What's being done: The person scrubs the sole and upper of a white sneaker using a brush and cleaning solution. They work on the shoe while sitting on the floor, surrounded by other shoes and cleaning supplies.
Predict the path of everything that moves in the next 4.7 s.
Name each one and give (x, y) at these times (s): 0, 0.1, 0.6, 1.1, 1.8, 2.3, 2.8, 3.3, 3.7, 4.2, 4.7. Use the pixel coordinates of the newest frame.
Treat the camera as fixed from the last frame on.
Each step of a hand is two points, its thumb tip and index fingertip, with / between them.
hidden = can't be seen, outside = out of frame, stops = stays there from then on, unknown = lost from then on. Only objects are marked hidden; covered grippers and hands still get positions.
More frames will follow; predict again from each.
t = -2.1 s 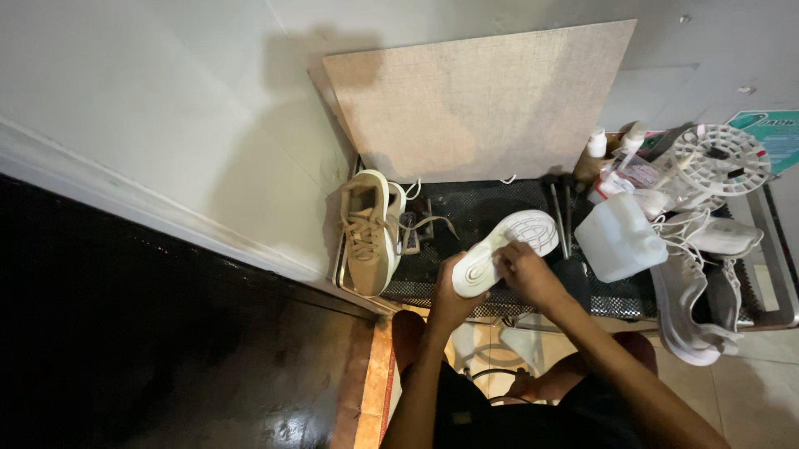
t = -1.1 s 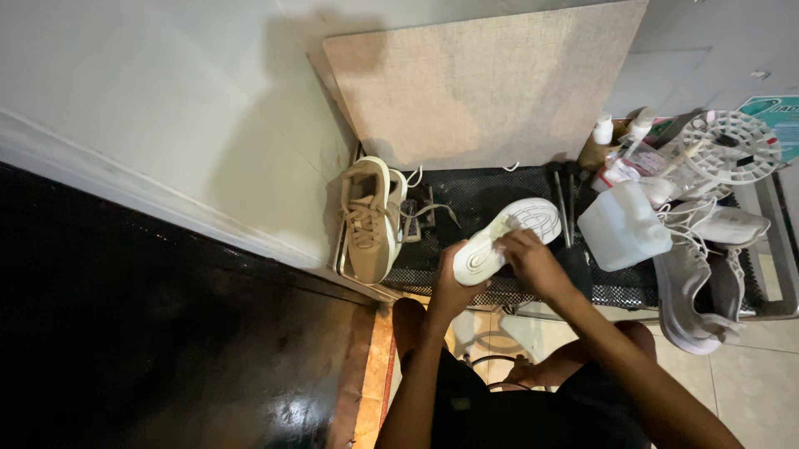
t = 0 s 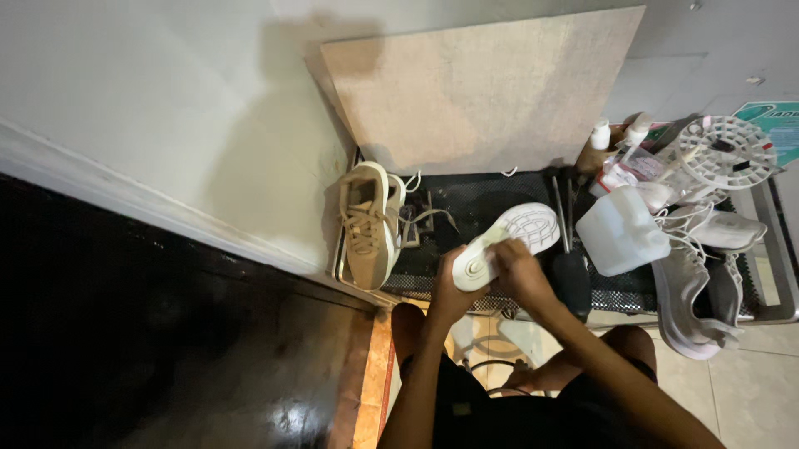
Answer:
small white scrubbing pad: (491, 251) (492, 252) (483, 258) (501, 243) (495, 244) (494, 246) (500, 251) (504, 243) (493, 249) (488, 248) (465, 264)
right hand: (495, 259)/(488, 253) (494, 259)/(488, 255) (488, 262)/(482, 256) (505, 251)/(498, 245) (500, 253)/(496, 249) (501, 257)/(492, 248) (506, 260)/(499, 253) (508, 249)/(502, 245) (496, 254)/(490, 250) (494, 254)/(485, 248) (470, 269)/(463, 267)

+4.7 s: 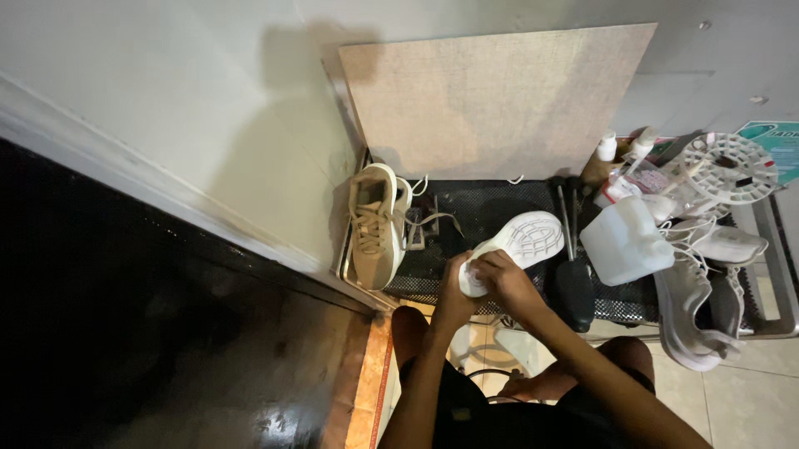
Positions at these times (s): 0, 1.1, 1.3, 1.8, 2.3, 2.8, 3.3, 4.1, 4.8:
small white scrubbing pad: (472, 268) (478, 278) (512, 251) (494, 252) (493, 246) (489, 244) (496, 248) stops
right hand: (477, 272)/(470, 271) (485, 282)/(477, 279) (511, 253)/(508, 246) (493, 253)/(490, 250) (495, 247)/(490, 244) (491, 247)/(485, 243) (499, 250)/(492, 246) stops

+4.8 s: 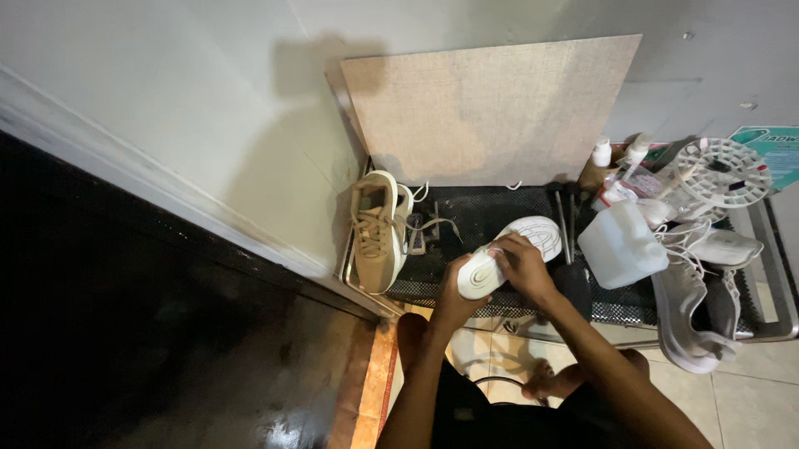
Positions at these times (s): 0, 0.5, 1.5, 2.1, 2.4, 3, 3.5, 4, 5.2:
small white scrubbing pad: (493, 251) (495, 253) (479, 256) (477, 258) (477, 261) (477, 258) (509, 242) (498, 253) (497, 255)
right hand: (494, 254)/(488, 248) (491, 253)/(487, 250) (481, 256)/(476, 252) (481, 259)/(476, 254) (477, 261)/(474, 257) (481, 263)/(475, 260) (505, 242)/(505, 234) (497, 256)/(495, 249) (500, 259)/(493, 254)

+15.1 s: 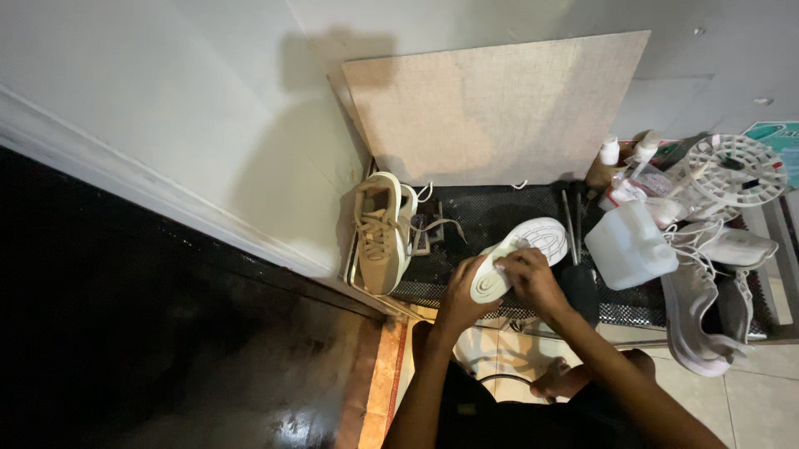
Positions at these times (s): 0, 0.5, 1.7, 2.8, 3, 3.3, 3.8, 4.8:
small white scrubbing pad: (499, 266) (492, 265) (497, 258) (515, 264) (514, 263) (505, 262) (494, 248) (488, 253)
left hand: (498, 306)/(486, 258) (498, 305)/(487, 258) (498, 305)/(486, 258) (501, 291)/(480, 249) (500, 288)/(476, 245) (502, 293)/(478, 252) (499, 296)/(480, 256) (502, 299)/(484, 259)
right hand: (506, 272)/(496, 267) (499, 274)/(490, 268) (501, 262)/(494, 258) (512, 266)/(510, 261) (511, 264)/(508, 260) (505, 266)/(503, 260) (495, 251)/(491, 247) (490, 253)/(487, 251)

